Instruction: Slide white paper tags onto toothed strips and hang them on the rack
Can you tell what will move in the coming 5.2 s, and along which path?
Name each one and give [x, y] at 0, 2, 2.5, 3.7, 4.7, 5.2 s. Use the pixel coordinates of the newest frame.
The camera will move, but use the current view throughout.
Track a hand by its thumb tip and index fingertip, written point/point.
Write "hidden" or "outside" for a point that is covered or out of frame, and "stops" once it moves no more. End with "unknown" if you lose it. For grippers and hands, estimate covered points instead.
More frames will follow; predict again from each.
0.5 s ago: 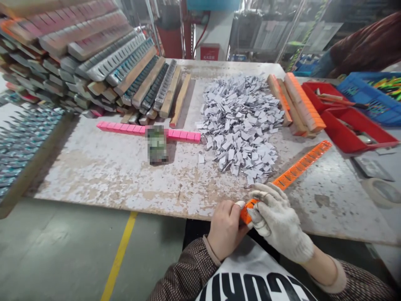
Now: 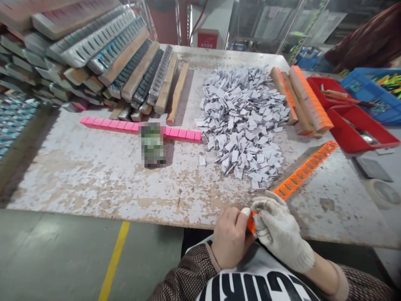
orange slotted strip: [293, 182] [308, 184] [308, 184] [294, 181] [308, 180] [308, 183]
white paper tag: hidden [310, 260] [281, 242] [265, 214] stops
white paper tag: hidden hidden hidden hidden [229, 170] [285, 226]
left hand: [257, 228]/[249, 212] [335, 280]/[284, 273] [288, 256]/[269, 250] [264, 235]/[249, 216] [234, 177]/[232, 180] [299, 235]/[265, 245]
right hand: [259, 215]/[253, 216] [313, 238]/[302, 236] [285, 228]/[280, 229] [267, 208]/[262, 206] [289, 202]/[289, 201] [292, 217]/[287, 222]

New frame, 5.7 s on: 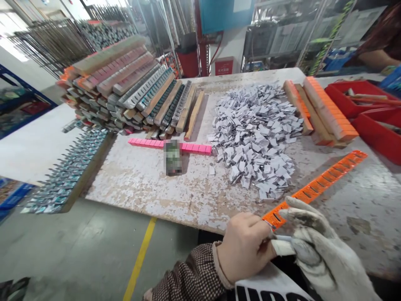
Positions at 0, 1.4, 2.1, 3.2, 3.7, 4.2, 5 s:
white paper tag: [283, 239] [286, 219] [275, 213] hidden hidden hidden [288, 215]
white paper tag: hidden [211, 169] [221, 178] [278, 231] [291, 249] [283, 244] [290, 209]
left hand: [284, 240]/[267, 245] [209, 170]/[204, 164] [218, 183]/[219, 183] [283, 242]/[266, 246] [306, 273]/[270, 267] [292, 254]/[270, 253] [265, 242]/[262, 224]
right hand: [298, 238]/[293, 240] [294, 219]/[298, 226] [281, 212]/[271, 208] unknown

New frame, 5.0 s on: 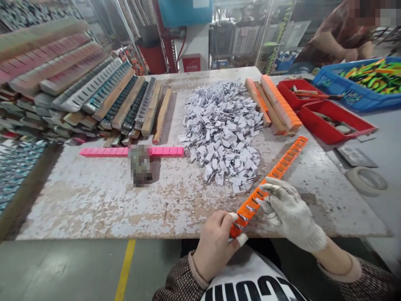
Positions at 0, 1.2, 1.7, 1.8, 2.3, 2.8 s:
white paper tag: [259, 201] [249, 214] hidden hidden hidden hidden
white paper tag: hidden [246, 200] [262, 215] [262, 219] [275, 228] [268, 218]
left hand: [242, 237]/[237, 221] [247, 202]/[251, 204] [261, 231]/[254, 219] [260, 226]/[249, 233] [274, 232]/[254, 244] [257, 213]/[251, 214]
right hand: [265, 200]/[263, 204] [282, 205]/[274, 207] [274, 204]/[272, 209] [275, 210]/[271, 214] [287, 222]/[274, 211] [279, 211]/[269, 210]

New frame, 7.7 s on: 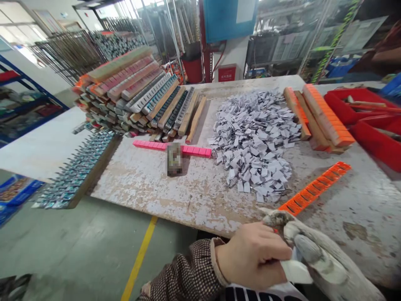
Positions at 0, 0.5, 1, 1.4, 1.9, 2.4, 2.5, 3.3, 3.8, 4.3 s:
orange slotted strip: [294, 206] [294, 206] [294, 206] [294, 206] [289, 208] [286, 208] stops
white paper tag: [295, 254] [286, 240] [288, 238] [287, 230] [298, 205] [288, 206] [288, 206] hidden hidden hidden
white paper tag: hidden hidden hidden hidden hidden [243, 180] [243, 181] [276, 222] [303, 267] [288, 240]
left hand: [307, 276]/[268, 264] [297, 251]/[270, 253] [294, 242]/[264, 244] [277, 228]/[270, 232] [248, 179]/[248, 174] [244, 184]/[245, 182] [245, 185]/[245, 182] [279, 234]/[272, 223] [306, 279]/[275, 274] [293, 245]/[274, 251]

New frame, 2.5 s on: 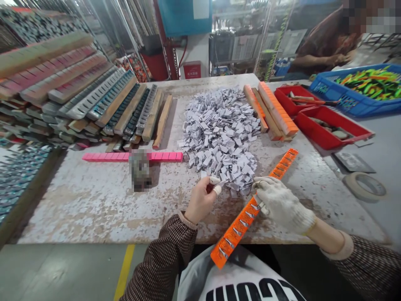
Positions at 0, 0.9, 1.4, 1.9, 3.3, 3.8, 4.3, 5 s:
orange slotted strip: [256, 202] [256, 209] [256, 209] [256, 209] [248, 214] stops
white paper tag: [258, 199] hidden hidden hidden [252, 210] stops
white paper tag: [217, 183] [250, 219] [275, 258] [261, 236] [257, 203] hidden hidden [259, 204]
white paper tag: hidden hidden hidden hidden [229, 201] [243, 215] [262, 233] [272, 199]
left hand: [219, 187]/[219, 184] [252, 234]/[246, 224] [278, 276]/[253, 280] [265, 243]/[251, 253] [226, 208]/[228, 211] [243, 221]/[238, 228] [268, 246]/[239, 253] [217, 190]/[215, 184]

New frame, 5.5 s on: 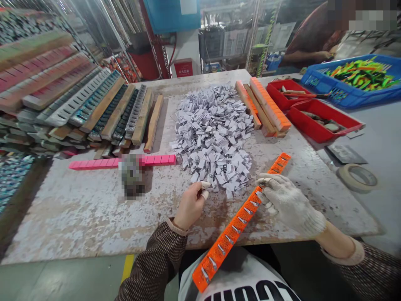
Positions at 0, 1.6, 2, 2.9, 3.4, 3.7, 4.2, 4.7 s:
orange slotted strip: [246, 214] [242, 224] [242, 224] [235, 230] [235, 235] [235, 235] [235, 235] [237, 228]
white paper tag: [260, 195] hidden hidden [250, 212] stops
white paper tag: [206, 187] [257, 233] [255, 228] [256, 204] hidden hidden hidden [256, 203]
white paper tag: hidden hidden hidden [205, 184] [242, 221] [267, 267] [257, 240] [265, 198]
left hand: [206, 193]/[210, 187] [255, 239]/[232, 252] [247, 230]/[238, 238] [204, 187]/[205, 183] [241, 224]/[226, 239] [282, 293]/[244, 290] [262, 248]/[245, 258] [209, 180]/[211, 171]
right hand: [265, 193]/[258, 193] [266, 232]/[259, 226] [267, 221]/[258, 217] [256, 201]/[260, 202] unknown

